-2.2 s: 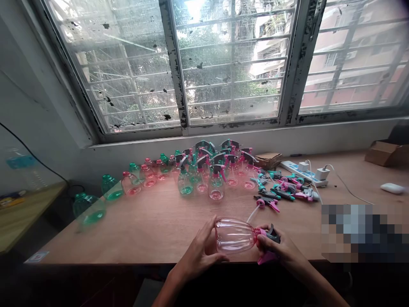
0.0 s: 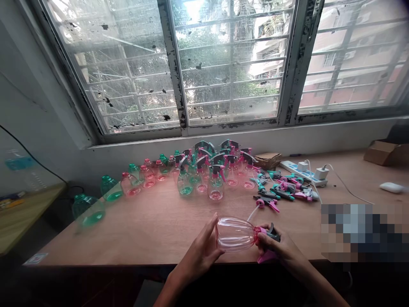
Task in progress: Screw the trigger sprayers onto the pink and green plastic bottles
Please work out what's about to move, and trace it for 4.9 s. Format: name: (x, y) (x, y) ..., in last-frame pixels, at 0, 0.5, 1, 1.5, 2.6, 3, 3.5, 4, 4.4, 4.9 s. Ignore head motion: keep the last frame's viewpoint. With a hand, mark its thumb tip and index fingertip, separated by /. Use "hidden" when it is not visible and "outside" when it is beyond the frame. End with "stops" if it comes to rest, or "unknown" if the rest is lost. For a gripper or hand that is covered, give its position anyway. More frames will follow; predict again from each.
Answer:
left hand: (223, 254)/(217, 216) (226, 259)/(216, 215) (227, 261)/(215, 214) (224, 255)/(216, 215) (226, 259)/(213, 213) (226, 261)/(214, 213) (224, 256)/(216, 215) (226, 262)/(214, 213) (226, 262)/(215, 214) (225, 258)/(216, 215)

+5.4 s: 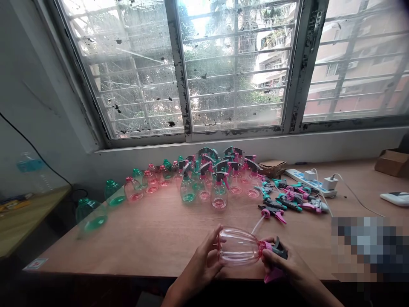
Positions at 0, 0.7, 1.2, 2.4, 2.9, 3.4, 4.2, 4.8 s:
clear pink plastic bottle: (239, 246) (239, 247) (239, 247) (240, 249) (238, 255) (236, 273) (241, 215) (235, 195)
pink and grey trigger sprayer: (275, 252) (275, 254) (276, 253) (276, 252) hidden hidden (262, 196) (241, 175)
left hand: (229, 270)/(220, 226) (229, 269)/(220, 226) (228, 268)/(220, 227) (227, 271)/(219, 230) (222, 262)/(222, 232) outside/(227, 252) (226, 262)/(225, 233) (200, 226)/(198, 213)
right hand: (264, 250)/(263, 246) (263, 251)/(261, 249) (264, 250)/(262, 249) (264, 245)/(264, 260) unknown

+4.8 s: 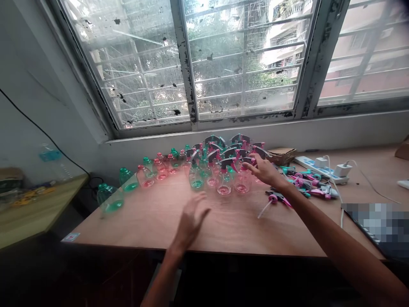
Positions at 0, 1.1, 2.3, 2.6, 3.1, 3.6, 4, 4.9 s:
clear green plastic bottle: (111, 199) (200, 208) (237, 215) (237, 214) (238, 213) (238, 218) (240, 219) (241, 220)
left hand: (209, 208)/(207, 196) (211, 214)/(195, 200) (228, 218)/(225, 200) (234, 221)/(230, 203) (234, 227)/(225, 203) (238, 237)/(225, 200) stops
right hand: (244, 163)/(247, 157) (297, 192)/(291, 183) (259, 226)/(258, 221) (259, 222)/(259, 220) (260, 223)/(261, 222) (262, 224)/(262, 221) stops

